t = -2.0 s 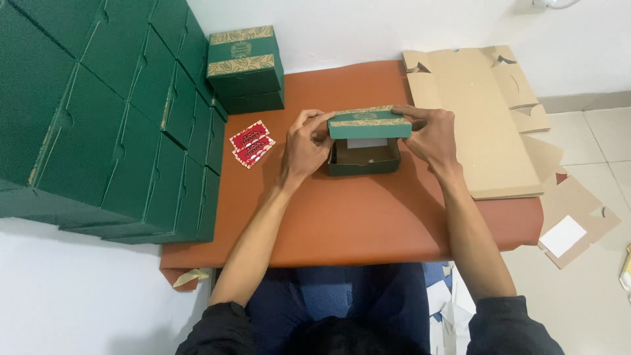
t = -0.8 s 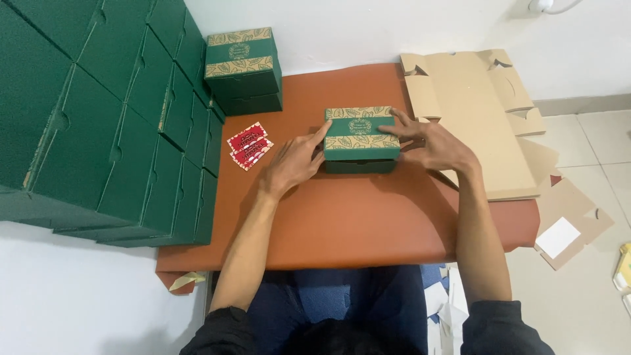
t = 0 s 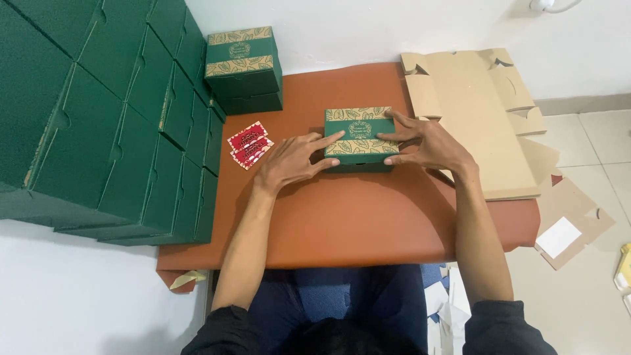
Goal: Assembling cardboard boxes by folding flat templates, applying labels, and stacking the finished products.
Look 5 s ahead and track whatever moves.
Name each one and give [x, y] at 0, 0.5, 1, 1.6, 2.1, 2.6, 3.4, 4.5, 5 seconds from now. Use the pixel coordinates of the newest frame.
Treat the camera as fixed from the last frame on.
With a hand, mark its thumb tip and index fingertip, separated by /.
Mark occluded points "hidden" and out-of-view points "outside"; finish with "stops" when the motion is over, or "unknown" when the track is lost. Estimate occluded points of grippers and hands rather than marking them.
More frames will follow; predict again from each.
green gift box with gold patterned bands: [360, 138] [359, 138] [360, 139] [359, 133] [346, 99] [245, 41] [231, 35] stops
tan and green cardboard box template: [471, 121] [471, 121] [471, 121] [471, 121] [471, 121] [471, 121] [471, 121] [461, 124] [357, 139]
left hand: [336, 160]/[343, 135] [333, 149]/[344, 135] [336, 155]/[341, 140] [330, 166]/[342, 134] [313, 127]/[322, 104] [242, 83]/[213, 42] [303, 93]/[303, 85] [405, 120]/[400, 119] [307, 134]/[301, 130]
right hand: [388, 165]/[380, 138] [387, 163]/[379, 137] [385, 167]/[379, 145] [382, 168]/[371, 127] [368, 132]/[359, 97] [270, 62]/[257, 29] [375, 66]/[374, 43] [514, 123]/[539, 120] [462, 103]/[485, 81]

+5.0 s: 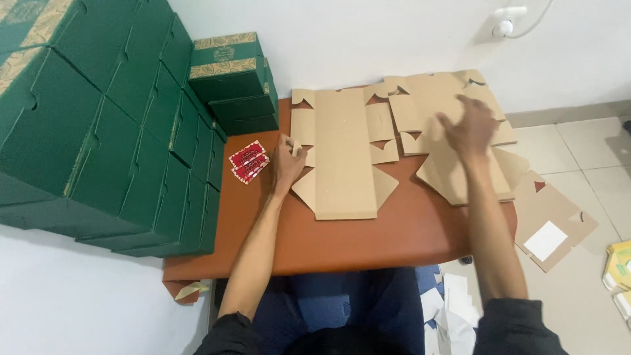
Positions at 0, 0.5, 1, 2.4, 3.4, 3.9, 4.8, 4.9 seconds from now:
tan and green cardboard box template: [344, 151] [336, 147] [337, 141] stops
left hand: [299, 148]/[292, 145] [297, 151]/[299, 148] [300, 147]/[296, 149] [307, 146]/[294, 147] [299, 144]/[281, 149] [331, 164]/[331, 169] [311, 180]/[302, 180] [310, 180]/[303, 180]
right hand: [439, 115]/[458, 95] [380, 124]/[380, 119] [381, 121]/[380, 115] [364, 139]/[370, 150] [351, 181]/[357, 171] [353, 181]/[358, 172] [383, 172]/[381, 168] [382, 172]/[379, 168]

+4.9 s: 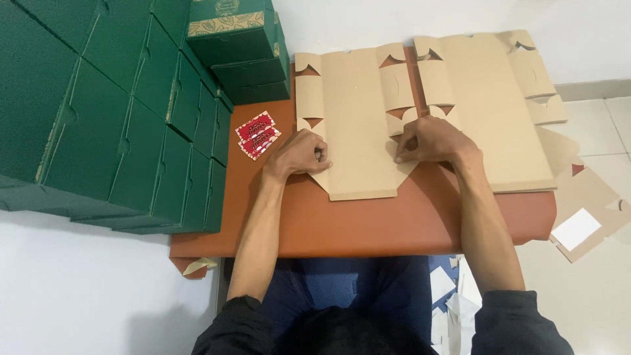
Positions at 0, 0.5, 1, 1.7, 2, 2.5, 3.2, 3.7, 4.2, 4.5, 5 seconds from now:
tan and green cardboard box template: [356, 121] [357, 123] [356, 121] [356, 121] [355, 122] [353, 124] [353, 122] [354, 124] [354, 120] [354, 124] [354, 108]
left hand: [324, 165]/[317, 164] [344, 204]/[339, 183] [343, 192]/[340, 183] [337, 137]/[332, 133] [317, 124]/[302, 111] [328, 119]/[323, 119] [337, 138]/[335, 121] [337, 140]/[332, 98] [316, 138]/[317, 120] [342, 198]/[348, 168] [337, 148]/[338, 143]
right hand: [404, 160]/[401, 155] [384, 202]/[379, 174] [370, 191]/[378, 172] [386, 129]/[392, 117] [390, 134]/[395, 108] [371, 134]/[368, 132] [366, 140]/[366, 134] [363, 142]/[360, 125] [395, 126]/[387, 124] [397, 132]/[384, 133] [411, 137]/[382, 130]

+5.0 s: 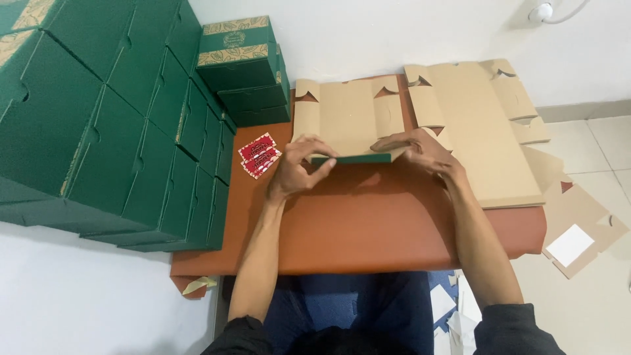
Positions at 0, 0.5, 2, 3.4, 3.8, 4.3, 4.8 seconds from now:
tan and green cardboard box template: [349, 125] [348, 122] [348, 134] [349, 135] [350, 137] [351, 139] [350, 146]
left hand: [333, 163]/[335, 159] [325, 137]/[287, 97] [334, 150]/[331, 126] [337, 145]/[320, 122] [335, 148]/[319, 116] [326, 149]/[302, 100] [318, 159]/[320, 151]
right hand: [404, 152]/[377, 146] [384, 142]/[387, 144] [356, 153]/[356, 130] [367, 143]/[358, 132] [371, 143]/[378, 114] [374, 141]/[396, 106] [388, 154]/[384, 150]

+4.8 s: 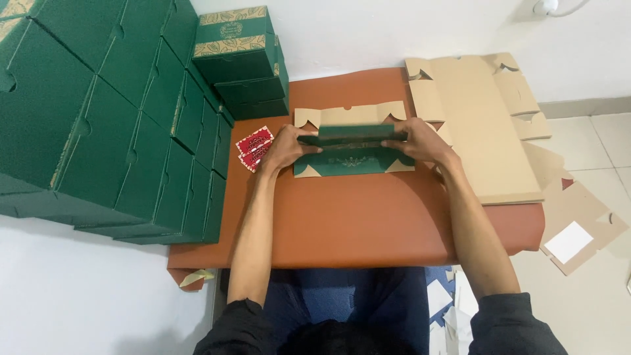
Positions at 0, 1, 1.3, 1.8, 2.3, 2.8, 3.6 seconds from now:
tan and green cardboard box template: [353, 140] [352, 153] [353, 155] [350, 175] [345, 159] [348, 155] [348, 144]
left hand: [320, 152]/[322, 145] [331, 163]/[333, 159] [339, 169]/[341, 158] [327, 182]/[337, 166] [331, 157]/[329, 144] [342, 181]/[336, 149] [317, 131]/[326, 104]
right hand: [391, 148]/[387, 144] [364, 164]/[367, 161] [366, 152]/[365, 149] [351, 185]/[342, 162] [344, 168]/[348, 143] [350, 157]/[368, 141] [361, 149]/[361, 125]

